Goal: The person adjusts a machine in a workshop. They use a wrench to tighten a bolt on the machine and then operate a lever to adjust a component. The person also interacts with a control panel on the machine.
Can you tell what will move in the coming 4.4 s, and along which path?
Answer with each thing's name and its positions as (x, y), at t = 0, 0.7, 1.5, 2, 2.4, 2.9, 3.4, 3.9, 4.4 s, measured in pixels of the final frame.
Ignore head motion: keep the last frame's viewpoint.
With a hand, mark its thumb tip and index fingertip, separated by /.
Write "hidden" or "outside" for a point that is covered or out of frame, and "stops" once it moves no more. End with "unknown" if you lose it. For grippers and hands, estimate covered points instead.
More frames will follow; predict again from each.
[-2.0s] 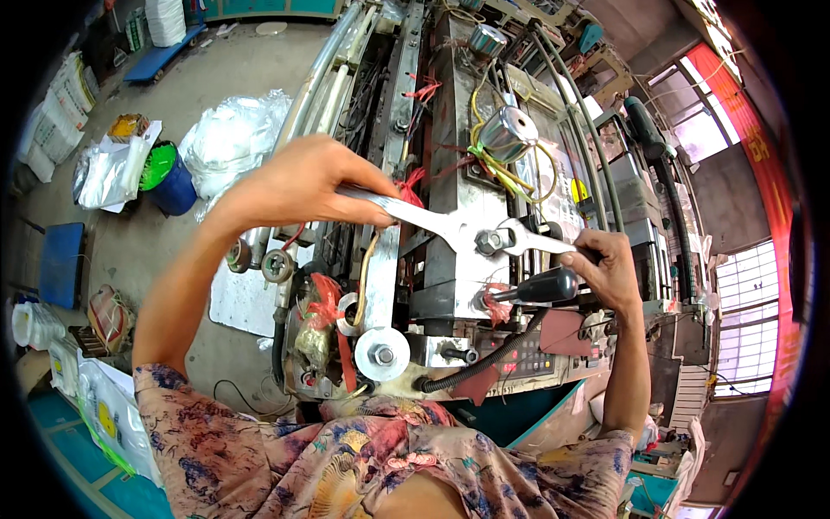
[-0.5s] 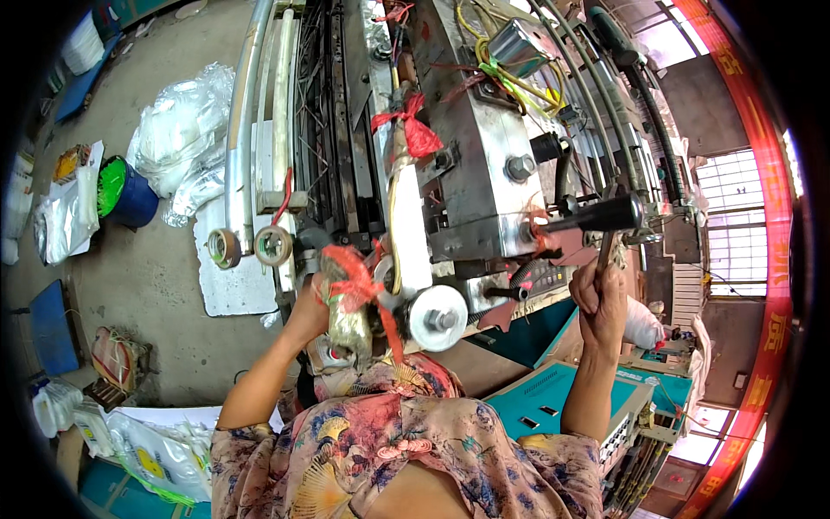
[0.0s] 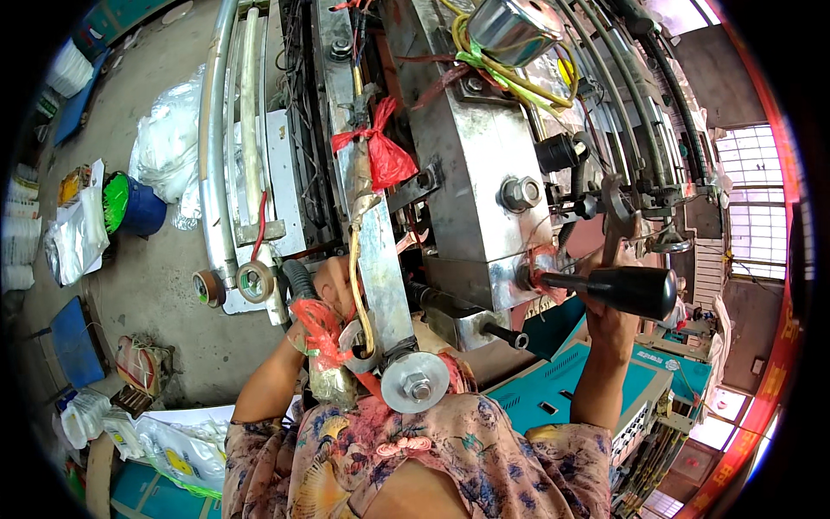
large tarnished open-end wrench: (610, 253) (548, 172) (558, 184) (597, 208) (578, 235) (579, 270) (542, 185) (541, 183) (525, 188)
left hand: (364, 282)/(365, 261) (378, 280)/(379, 261) (380, 282)/(382, 265) (382, 281)/(383, 264) (381, 282)/(382, 264) (373, 281)/(374, 265) (376, 281)/(377, 265) stops
right hand: (609, 262)/(596, 281) (504, 215)/(520, 159) (550, 209)/(549, 183) (601, 201)/(616, 218) (576, 245)/(580, 257) (587, 295)/(575, 307) (533, 220)/(531, 170) (527, 219)/(533, 169) (518, 218)/(525, 175)

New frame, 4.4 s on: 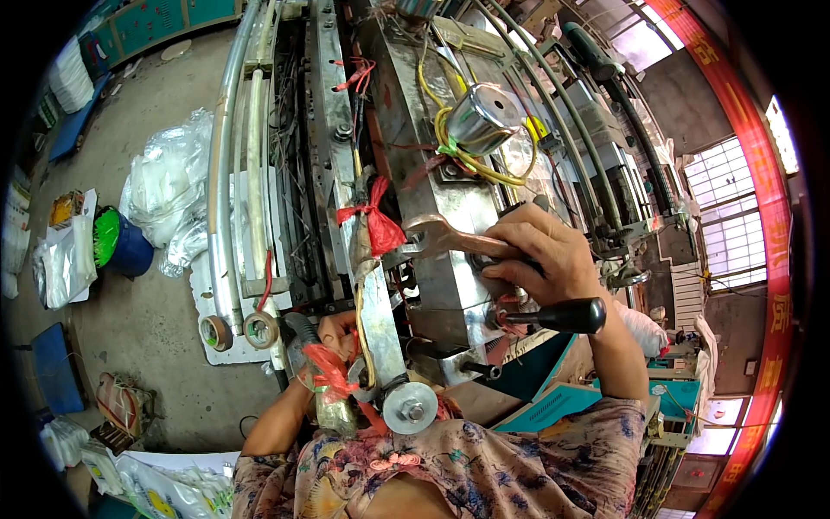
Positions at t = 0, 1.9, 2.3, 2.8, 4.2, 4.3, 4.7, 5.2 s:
silver open-end wrench: hidden (393, 241) (408, 242) (407, 257) (200, 370) (212, 391) (100, 354) (139, 388)
large tarnished open-end wrench: (493, 248) (539, 250) (538, 260) (530, 280) (493, 386) (495, 387) (330, 428) (511, 388)
steel hex nut on bolt: hidden (488, 249) (489, 248) (494, 251) (489, 267) stops
hex nut with large round washer: (411, 409) (411, 409) (411, 409) (411, 409) (414, 370) (415, 370) (411, 364) (406, 365)
left hand: (366, 336)/(366, 323) (355, 234)/(367, 239) (383, 236)/(388, 244) (391, 260)/(395, 263) (204, 413)/(187, 361) (213, 427)/(196, 379) (120, 410)/(97, 361) (154, 418)/(134, 385)
right hand: (489, 272)/(493, 237) (554, 265)/(544, 238) (550, 281)/(542, 255) (546, 314)/(541, 279) (519, 406)/(499, 377) (514, 404)/(491, 375) (306, 446)/(285, 450) (525, 401)/(508, 399)

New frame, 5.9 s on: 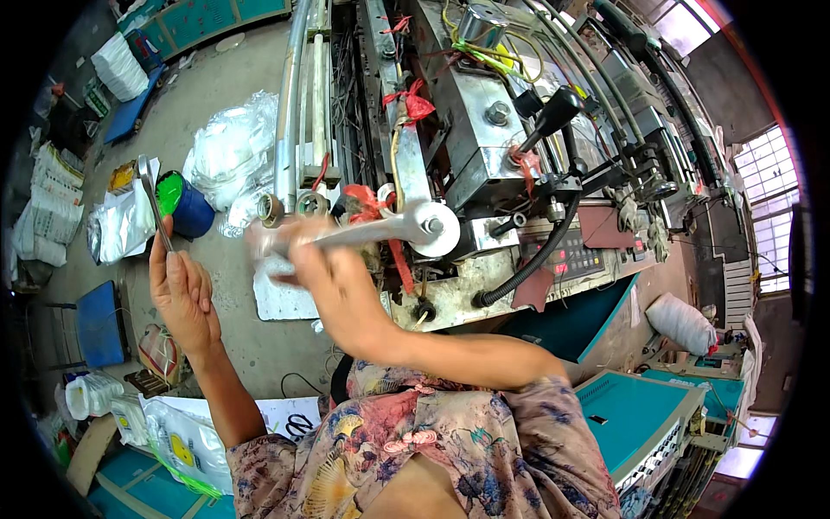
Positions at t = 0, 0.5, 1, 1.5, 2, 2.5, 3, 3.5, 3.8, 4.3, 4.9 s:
silver open-end wrench: (160, 223) (207, 244) (217, 226) (226, 247) (209, 247) (233, 258) (215, 255) (242, 258) (241, 264) (224, 246) (251, 267)
large tarnished open-end wrench: (348, 235) (524, 254) (498, 296) (487, 293) (460, 307) (518, 220) (348, 239) (538, 245) (513, 231) (336, 248) (500, 260)
left hand: (173, 251)/(166, 220) (211, 271)/(204, 244) (220, 255)/(216, 223) (229, 269)/(227, 242) (214, 270)/(211, 245) (237, 281)/(232, 257) (221, 276)/(218, 250) (245, 281)/(241, 257) (246, 287)/(241, 265) (231, 274)/(226, 248) (256, 288)/(252, 266)
right hand: (307, 250)/(288, 254) (544, 258)/(543, 283) (508, 309)/(496, 338) (489, 304)/(476, 324) (452, 321)/(437, 333) (528, 219)/(539, 231) (334, 247)/(304, 259) (541, 249)/(536, 250) (521, 234)/(533, 240) (313, 258)/(277, 275) (510, 264)/(510, 293)

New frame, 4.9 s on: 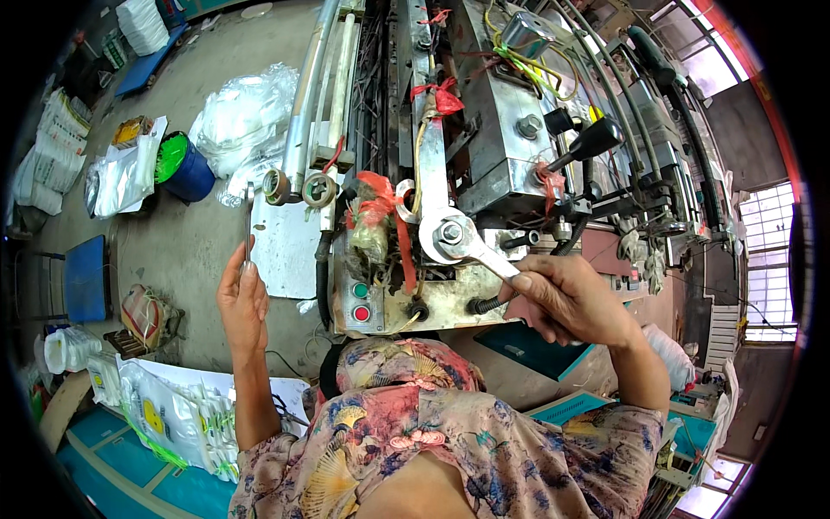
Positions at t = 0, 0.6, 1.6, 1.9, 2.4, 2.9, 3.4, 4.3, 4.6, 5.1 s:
silver open-end wrench: (249, 241) (202, 179) hidden hidden hidden hidden hidden hidden hidden hidden
large tarnished open-end wrench: (510, 274) (457, 306) hidden hidden hidden hidden hidden hidden hidden hidden
lever with black handle: (594, 140) (594, 140) (594, 140) (594, 140) (594, 140) (594, 140) (584, 145) (586, 147) (584, 149) (582, 153)
left hand: (251, 264)/(249, 240) (217, 245)/(208, 193) (572, 325)/(589, 296) (538, 329)/(561, 307) (518, 107)/(535, 82) (513, 127)/(528, 109) (371, 257)/(387, 216) (336, 306)/(330, 274) (311, 306)/(302, 277) (335, 293)/(332, 263)
right hand: (520, 279)/(514, 307) (458, 319)/(442, 356) (572, 188)/(574, 179) (568, 184)/(567, 178) (704, 241)/(704, 227) (663, 272)/(664, 256) (576, 126)/(566, 121) (593, 116)/(567, 132) (597, 123)/(573, 136) (595, 122)/(572, 137)

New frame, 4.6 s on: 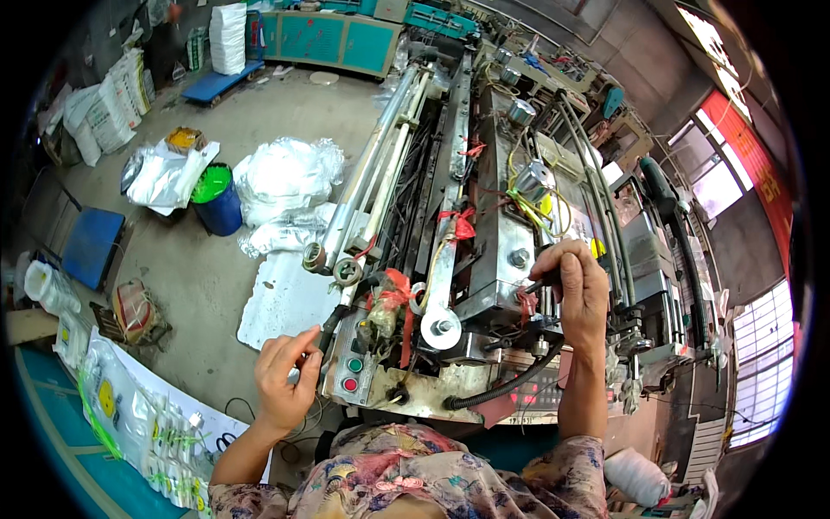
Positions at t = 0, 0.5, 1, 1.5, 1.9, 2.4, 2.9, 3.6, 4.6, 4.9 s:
left hand: (318, 356)/(320, 331) (340, 352)/(347, 327) (370, 376)/(384, 356) (373, 397)/(384, 374) (355, 392)/(367, 370) (347, 388)/(355, 364) (363, 397)/(375, 379) (404, 440)/(406, 430) (404, 471)/(402, 463) (343, 472)/(343, 467)
right hand: (563, 255)/(545, 265) (560, 254)/(543, 265) (562, 253)/(544, 260) (556, 266)/(562, 231) (559, 264)/(561, 235) (559, 265)/(562, 236) (560, 258)/(572, 224) (555, 420)/(553, 422) (549, 436)/(550, 434) (548, 453)/(558, 448)

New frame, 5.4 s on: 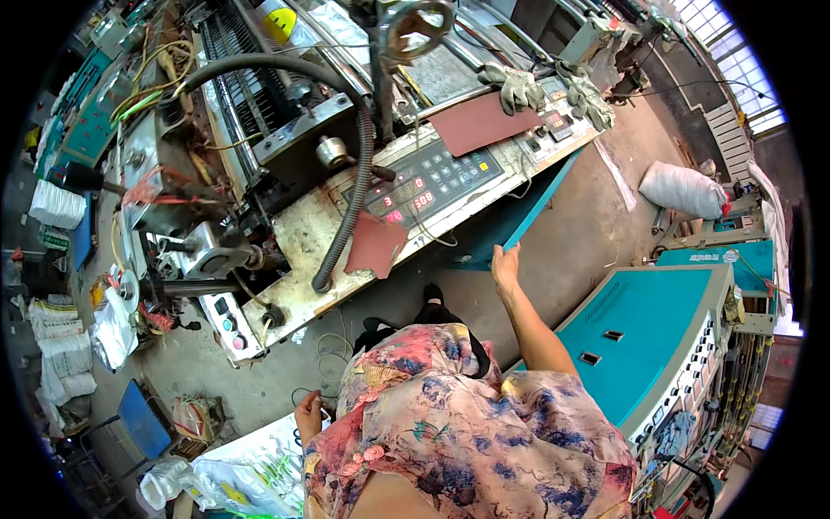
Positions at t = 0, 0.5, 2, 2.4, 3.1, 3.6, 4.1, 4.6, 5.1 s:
teal cabinet door: (525, 218) (528, 204) (514, 196) (526, 188) (583, 202) (583, 202) (583, 202) (561, 187) (491, 212)
thin grey wire: (438, 240) (438, 240) (420, 245) (427, 232) (428, 239) (484, 238) (489, 234) (484, 246) (440, 260)
left hand: (318, 398)/(320, 393) (395, 312)/(401, 292) (439, 262)/(439, 258) (443, 253)/(445, 249) (444, 254)/(445, 253) (466, 256)/(469, 253) (464, 239)/(471, 229) (460, 254)/(463, 247) (422, 302)/(425, 270)
right hand: (496, 245)/(513, 238) (490, 233)/(506, 225) (477, 234)/(487, 230) (471, 223)/(491, 216) (463, 267)/(466, 243) (439, 287)/(446, 267) (519, 254)/(535, 232) (512, 247)/(519, 238) (485, 228)/(487, 223)

